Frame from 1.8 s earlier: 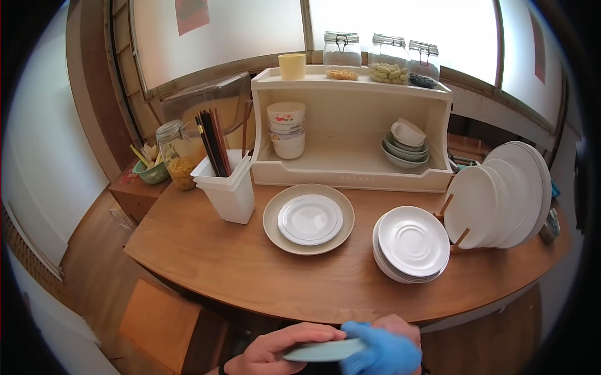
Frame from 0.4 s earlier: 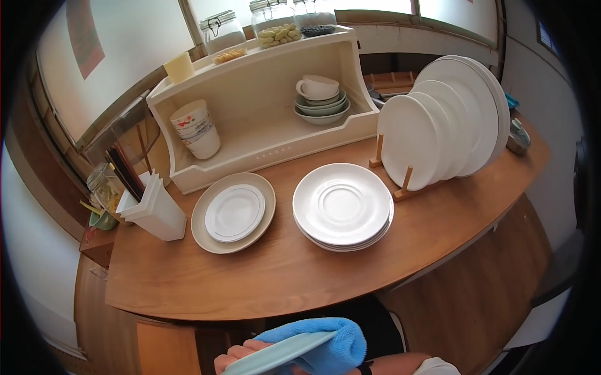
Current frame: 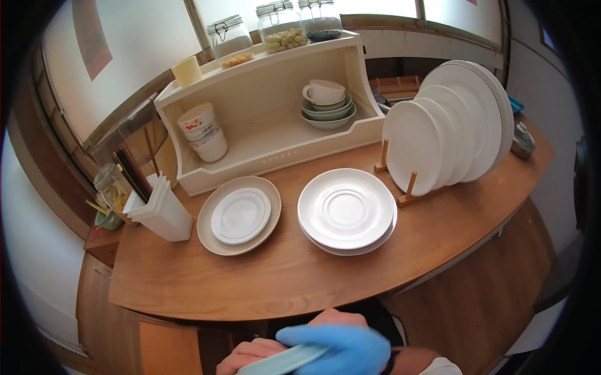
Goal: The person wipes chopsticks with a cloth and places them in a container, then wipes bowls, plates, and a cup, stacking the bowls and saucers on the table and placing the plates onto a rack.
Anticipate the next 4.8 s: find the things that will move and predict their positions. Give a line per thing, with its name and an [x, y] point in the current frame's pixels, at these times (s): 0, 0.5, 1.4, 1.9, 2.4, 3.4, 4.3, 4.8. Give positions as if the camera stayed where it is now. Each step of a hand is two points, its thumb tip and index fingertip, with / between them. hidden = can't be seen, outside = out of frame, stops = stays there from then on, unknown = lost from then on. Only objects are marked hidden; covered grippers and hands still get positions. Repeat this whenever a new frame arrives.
blue cloth: [346, 349] [331, 318] [243, 359] [240, 353] [365, 332] [391, 323] [404, 284] [402, 289]
light blue saucer: [284, 361] [272, 341] [256, 325] [255, 332] [261, 317] [337, 195] [349, 206] [349, 206]
left hand: outside/[265, 358] [227, 348]/[257, 317] [192, 354]/[246, 323] [203, 364]/[250, 322] [192, 316]/[224, 297] [298, 177]/[299, 172] [295, 192]/[290, 187] [209, 228]/[194, 217]
right hand: outside/[301, 338] [313, 338]/[314, 312] [272, 358]/[252, 345] [270, 359]/[251, 350] [336, 343]/[339, 321] [389, 310]/[369, 304] [384, 309]/[402, 272] [375, 311]/[386, 278]

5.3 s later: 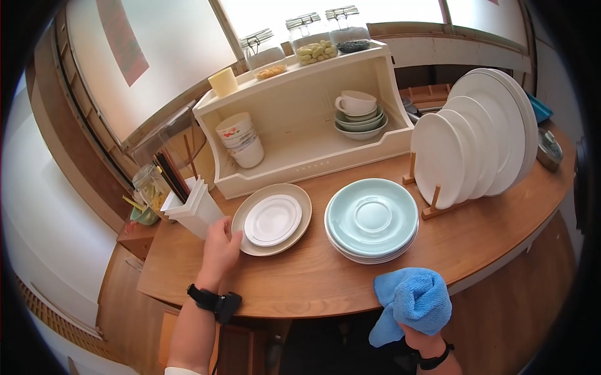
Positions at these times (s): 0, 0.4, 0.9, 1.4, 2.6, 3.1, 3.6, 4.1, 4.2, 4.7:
blue cloth: [413, 302] [411, 301] [404, 306] [349, 331] [212, 308] [224, 286] [277, 321] [284, 330] [276, 343] [297, 328]
small white plate with thin rim line: [273, 219] [276, 219] [254, 214] [219, 276] [186, 296] [190, 317] [208, 308] [216, 333] [216, 337] [239, 321]
left hand: [240, 231]/[233, 218] [273, 221]/[254, 208] [244, 202]/[245, 196] [206, 275]/[224, 258] [184, 323]/[203, 295] [198, 327]/[208, 298] [206, 335]/[221, 305] [222, 358]/[230, 323] [218, 352]/[235, 324] [237, 346]/[236, 317]
right hand: [388, 323]/[408, 288] [389, 322]/[406, 291] [378, 323]/[391, 293] [376, 315]/[351, 300] [231, 330]/[209, 299] [237, 307]/[214, 267] [281, 349]/[279, 308] [274, 351]/[301, 288] [270, 358]/[277, 308] [279, 355]/[296, 305]

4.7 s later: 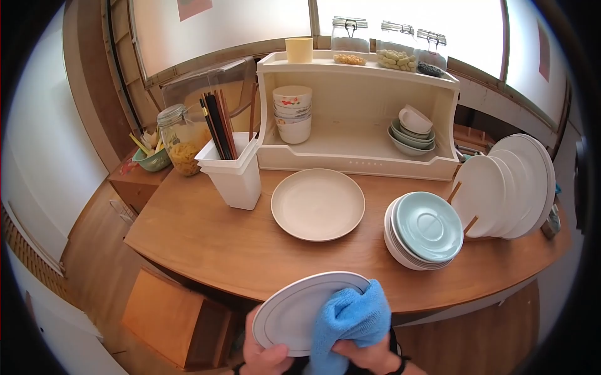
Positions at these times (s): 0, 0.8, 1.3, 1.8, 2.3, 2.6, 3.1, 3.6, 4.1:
blue cloth: [349, 323] [357, 344] [350, 319] [352, 320] [356, 324] [362, 348] [389, 315] [373, 335] [366, 319]
small white plate with thin rim line: [310, 314] [305, 333] [303, 318] [298, 319] [292, 325] [302, 328] [318, 333] [318, 338] [315, 318]
left hand: [280, 342]/[277, 305] [278, 342]/[292, 317] [275, 320]/[301, 293] [269, 316]/[287, 290] [260, 346]/[269, 298] unknown
right hand: [323, 352]/[352, 299] [330, 356]/[336, 334] [338, 349]/[350, 306] [341, 336]/[354, 291] [338, 360]/[337, 313] [316, 362]/[325, 324] [345, 360]/[338, 333] [361, 353]/[352, 338] [351, 339]/[349, 318]

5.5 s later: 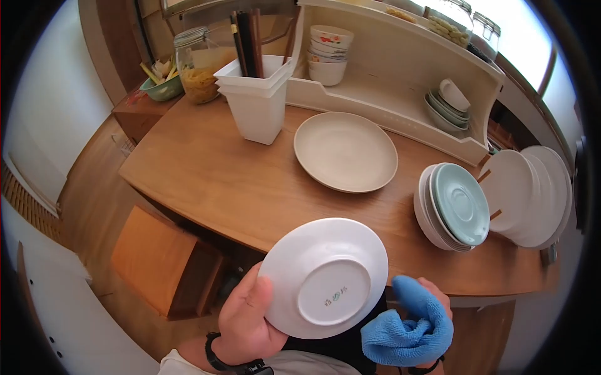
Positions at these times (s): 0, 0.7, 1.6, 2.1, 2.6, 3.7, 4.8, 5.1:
blue cloth: [408, 330] [308, 335] [358, 302] [370, 321] [430, 318] [366, 303] [475, 303] [470, 301]
small white plate with thin rim line: [324, 278] [321, 267] [312, 273] [311, 292] [329, 334] [360, 281] [479, 197] [493, 194]
left hand: [259, 275]/[294, 251] [260, 274]/[290, 254] [248, 285]/[282, 260] [230, 285]/[280, 260] [299, 290]/[335, 294] [301, 306]/[318, 265] [437, 137]/[440, 139] [465, 138]/[468, 151]
right hand: [409, 321]/[420, 298] [326, 348]/[326, 331] [354, 300]/[363, 281] [367, 335]/[381, 288] outside [371, 314]/[378, 297] [463, 311]/[492, 284] [465, 304]/[488, 282]

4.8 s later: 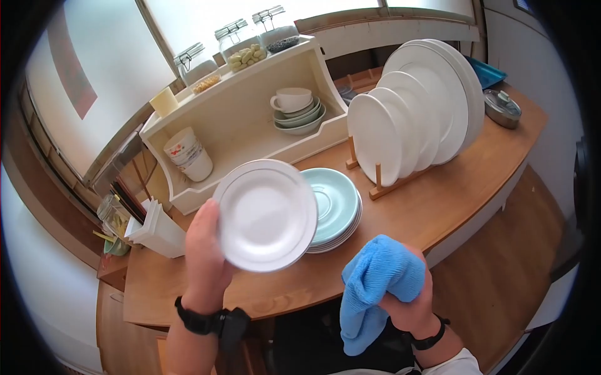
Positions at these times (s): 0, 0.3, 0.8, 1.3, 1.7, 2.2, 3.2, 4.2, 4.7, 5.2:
blue cloth: [378, 283] [385, 278] [378, 261] [363, 258] [364, 264] [341, 318] [226, 332] [224, 350] [239, 313] [249, 352]
small white plate with thin rim line: [264, 216] [295, 191] [299, 198] [304, 201] stops
large beige plate: [211, 229] [211, 229] [211, 229] [211, 229] [211, 229] [227, 226] [242, 313] [208, 313] [212, 325] [215, 314]
left hand: [207, 204]/[223, 195] [247, 170]/[266, 170] [260, 175]/[276, 179] [275, 180]/[282, 181] [261, 187]/[263, 187] [200, 239]/[186, 231] [203, 334]/[203, 311] [171, 352]/[179, 321] [174, 358]/[178, 326] [163, 352]/[173, 318]
right hand: [367, 299]/[390, 252] [380, 284]/[398, 245] [375, 263]/[384, 224] [358, 263]/[364, 216] [358, 267]/[369, 222] [340, 326]/[343, 288] [254, 346]/[218, 340] [250, 351]/[209, 345] [251, 330]/[217, 312] [275, 354]/[244, 338]

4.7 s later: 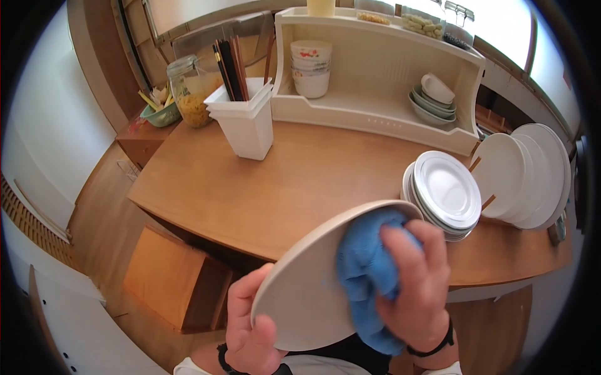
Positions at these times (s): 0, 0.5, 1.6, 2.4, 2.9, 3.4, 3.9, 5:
blue cloth: [370, 272] [324, 317] [412, 283] [369, 280] [346, 292] [342, 291] [342, 315] [427, 258]
large beige plate: [329, 277] [332, 262] [307, 287] [248, 278] [249, 267] [274, 266] [279, 284] [291, 292]
left hand: [255, 317]/[265, 260] [231, 300]/[254, 242] [206, 302]/[224, 258] [219, 332]/[245, 274] [192, 306]/[208, 261] [215, 309]/[218, 266] [222, 312]/[232, 273] [192, 321]/[223, 279]
right hand: [358, 294]/[352, 263] [349, 327]/[336, 301] [349, 293]/[357, 270] [333, 299]/[339, 264] [325, 305]/[331, 268] [337, 289]/[336, 262] [311, 316]/[322, 286] [376, 305]/[382, 270]

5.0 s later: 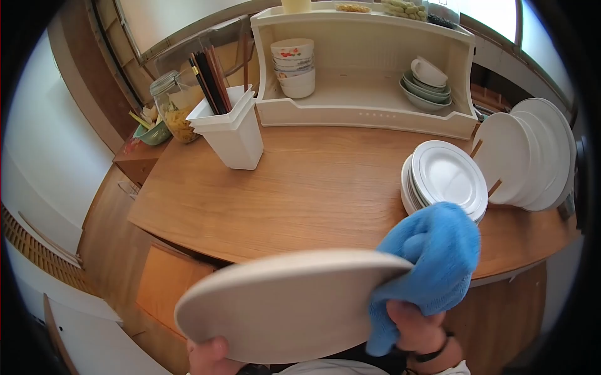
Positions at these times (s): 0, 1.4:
blue cloth: [430, 262] [279, 319]
large beige plate: [291, 306] [284, 273]
left hand: [195, 342]/[221, 299] [222, 309]/[237, 258]
right hand: [378, 316]/[382, 279] [309, 340]/[273, 324]

